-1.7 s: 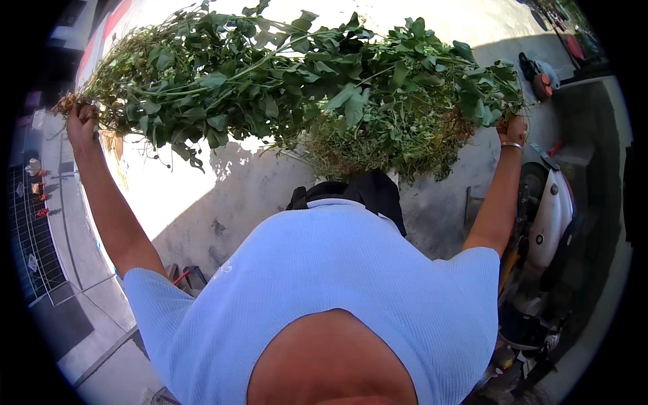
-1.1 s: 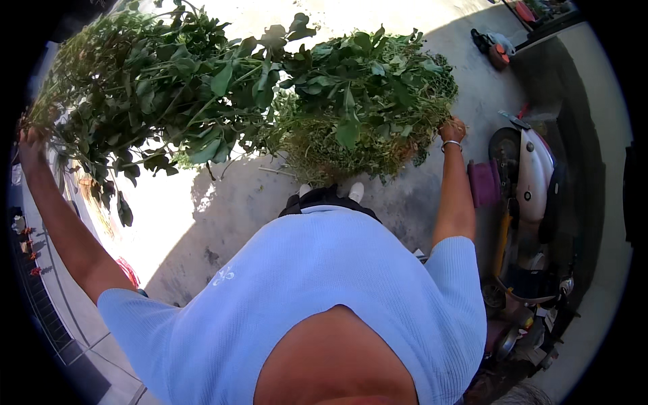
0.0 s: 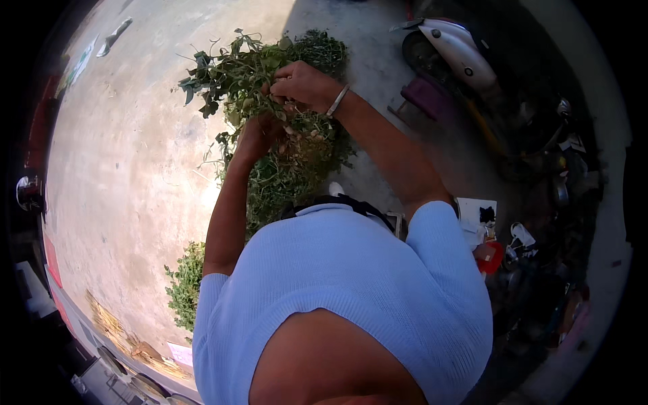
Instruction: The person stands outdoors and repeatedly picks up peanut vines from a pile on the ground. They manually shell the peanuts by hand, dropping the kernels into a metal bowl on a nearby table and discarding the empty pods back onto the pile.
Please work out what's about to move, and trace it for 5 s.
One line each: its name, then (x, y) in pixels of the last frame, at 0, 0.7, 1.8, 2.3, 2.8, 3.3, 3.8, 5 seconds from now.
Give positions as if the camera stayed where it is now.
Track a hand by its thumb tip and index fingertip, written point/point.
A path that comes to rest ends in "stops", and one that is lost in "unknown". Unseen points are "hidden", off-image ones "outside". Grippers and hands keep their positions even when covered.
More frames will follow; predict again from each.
peanut vine bunch with pods: (263, 106) (288, 137) (323, 161) (323, 168) (315, 178) (310, 189) (316, 185) (299, 202)
left hand: (281, 128)/(278, 116) (262, 138)/(277, 133) (342, 181)/(328, 173) (342, 192)/(342, 182) (330, 199)/(333, 190) (324, 205)/(321, 195) (327, 207)/(326, 198) (344, 204)/(343, 195)
right hand: (275, 88)/(276, 95) (438, 226)/(434, 226) (361, 179)/(369, 172) (361, 198)/(369, 191) (363, 166)/(349, 158) (346, 181)/(345, 178) (361, 175)/(350, 171) (317, 177)/(323, 172)

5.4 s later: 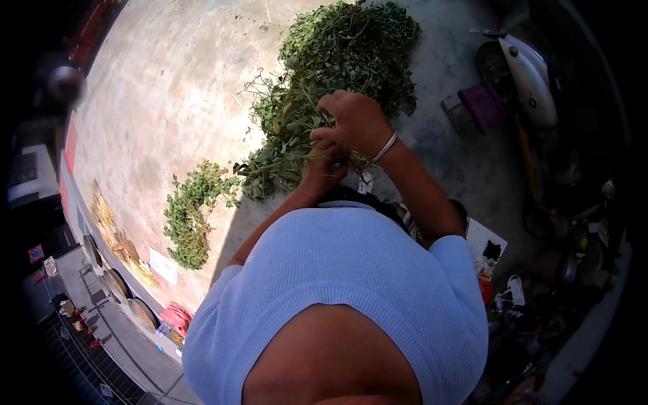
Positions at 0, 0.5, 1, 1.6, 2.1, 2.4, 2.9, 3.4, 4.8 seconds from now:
peanut vine bunch with pods: (297, 142) (300, 138) (318, 129) (337, 136) (332, 141) (331, 139) (336, 136) (331, 138) (330, 130)
left hand: (343, 165)/(346, 155) (347, 164)/(350, 152) (360, 158)/(364, 149) (352, 168)/(357, 160) (342, 170)/(350, 160) (336, 168)/(342, 157) (332, 166)/(336, 158) (320, 162)/(321, 156) (334, 137)/(332, 132)
right hand: (320, 122)/(331, 115) (332, 125)/(336, 122) (395, 74)/(392, 89) (423, 88)/(421, 97) (407, 119)/(413, 129) (415, 125)/(416, 126) (425, 112)/(423, 112) (478, 101)/(476, 103) (338, 125)/(343, 128)

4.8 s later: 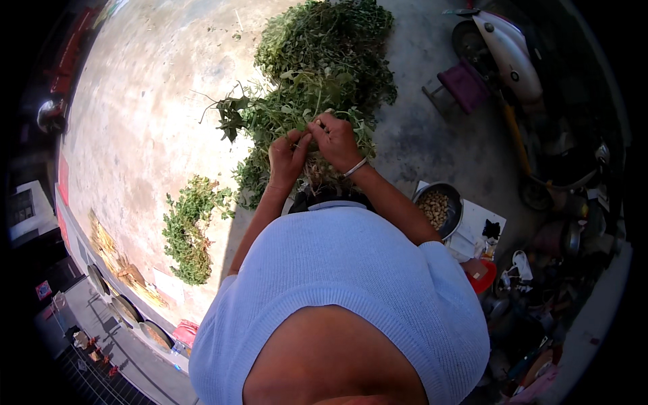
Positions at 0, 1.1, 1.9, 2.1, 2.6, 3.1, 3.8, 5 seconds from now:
peanut vine bunch with pods: (304, 132) (298, 136) (295, 133) (300, 133) (289, 123) (289, 127) (291, 129) (298, 132)
left hand: (309, 138)/(307, 133) (258, 122)/(263, 134) (295, 138)/(288, 132) (292, 137)/(285, 134) (293, 136)/(291, 129) (306, 142)/(303, 134) (309, 147)/(305, 145) (294, 136)/(295, 132)
right hand: (311, 126)/(317, 127) (326, 98)/(321, 100) (322, 87)/(323, 101) (370, 67)/(363, 76) (316, 113)/(309, 116) (309, 130)/(307, 123) (319, 137)/(307, 130) (310, 123)/(317, 129)

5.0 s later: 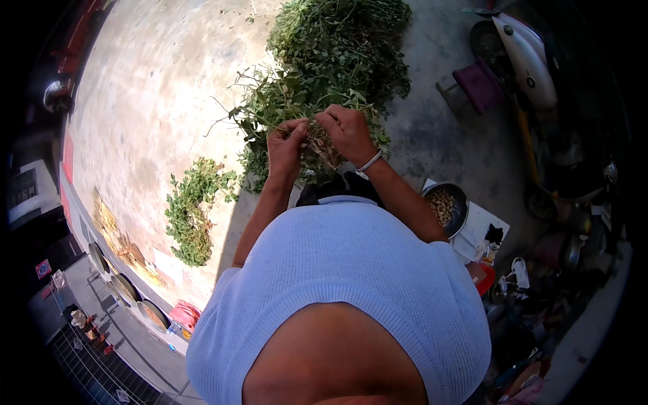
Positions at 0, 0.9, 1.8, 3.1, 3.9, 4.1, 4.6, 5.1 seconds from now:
peanut vine bunch with pods: (307, 122) (295, 126) (313, 135) (315, 118) (297, 111) (293, 111) (289, 117) (286, 115)
left hand: (303, 125)/(304, 121) (305, 132)/(307, 125) (277, 105)/(290, 104) (267, 104)/(277, 111) (241, 115)/(260, 117) (246, 117)/(258, 124) (240, 121)/(251, 133) (235, 126)/(247, 138)
right hand: (320, 113)/(327, 120) (311, 124)/(325, 126) (292, 110)/(296, 104) (396, 143)/(391, 147) (320, 158)/(320, 161) (318, 146)/(315, 142) (304, 140)/(314, 137) (373, 98)/(376, 103)

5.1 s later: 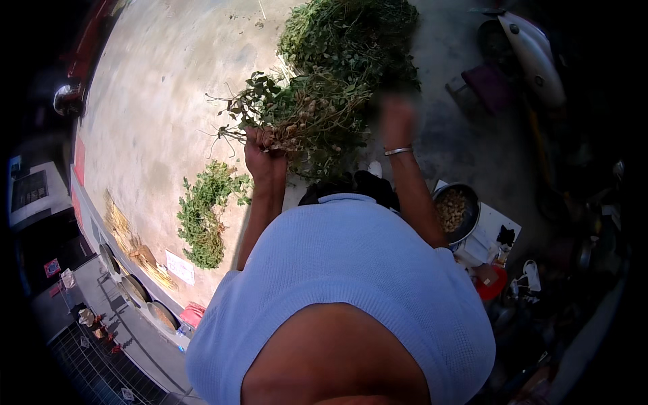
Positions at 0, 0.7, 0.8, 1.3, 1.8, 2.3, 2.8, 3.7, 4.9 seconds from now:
peanut vine bunch with pods: (299, 116) (302, 114) (302, 114) (307, 107) (302, 115) (301, 118) (303, 115) (313, 119) (306, 121)
left hand: (249, 127)/(261, 138) (255, 120)/(268, 138) (255, 119)/(269, 136) (275, 113)/(288, 131) (269, 116)/(281, 133) (283, 122)/(292, 142) (321, 137)/(317, 137) (325, 140)/(325, 142) (269, 125)/(276, 131)
right hand: (383, 99)/(386, 104) (315, 156)/(312, 140) (315, 155)/(316, 144) (347, 114)/(347, 135) (342, 119)/(332, 116) (315, 142)/(315, 134) (326, 127)/(328, 121) (336, 131)/(342, 131) (326, 143)/(330, 133)

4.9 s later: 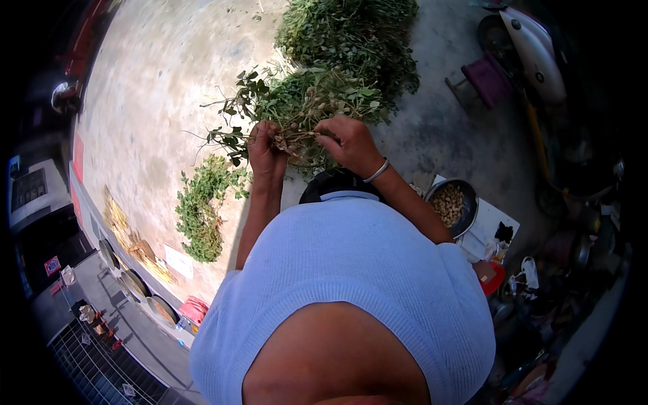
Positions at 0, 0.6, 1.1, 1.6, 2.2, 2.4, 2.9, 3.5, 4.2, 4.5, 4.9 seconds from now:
peanut vine bunch with pods: (299, 116) (302, 121) (273, 121) (281, 119) (272, 129) (263, 128) (282, 123) (289, 124) (289, 128) (284, 131) (282, 132)
left hand: (261, 121)/(269, 127) (261, 128)/(269, 132) (226, 126)/(237, 130) (232, 125)/(245, 129) (219, 141)/(231, 149) (208, 146)/(220, 156) (222, 135)/(231, 147) (230, 134)/(236, 149) (235, 135)/(238, 153) (245, 135)/(243, 154) (246, 132)/(246, 150)
right hand: (320, 138)/(323, 128) (315, 150)/(318, 145) (344, 130)/(341, 124) (306, 138)/(306, 130) (419, 112)/(415, 117) (446, 163)/(445, 166) (437, 155)/(437, 153) (330, 160)/(328, 154) (341, 139)/(333, 135) (324, 132)/(307, 121) (323, 136)/(327, 130)

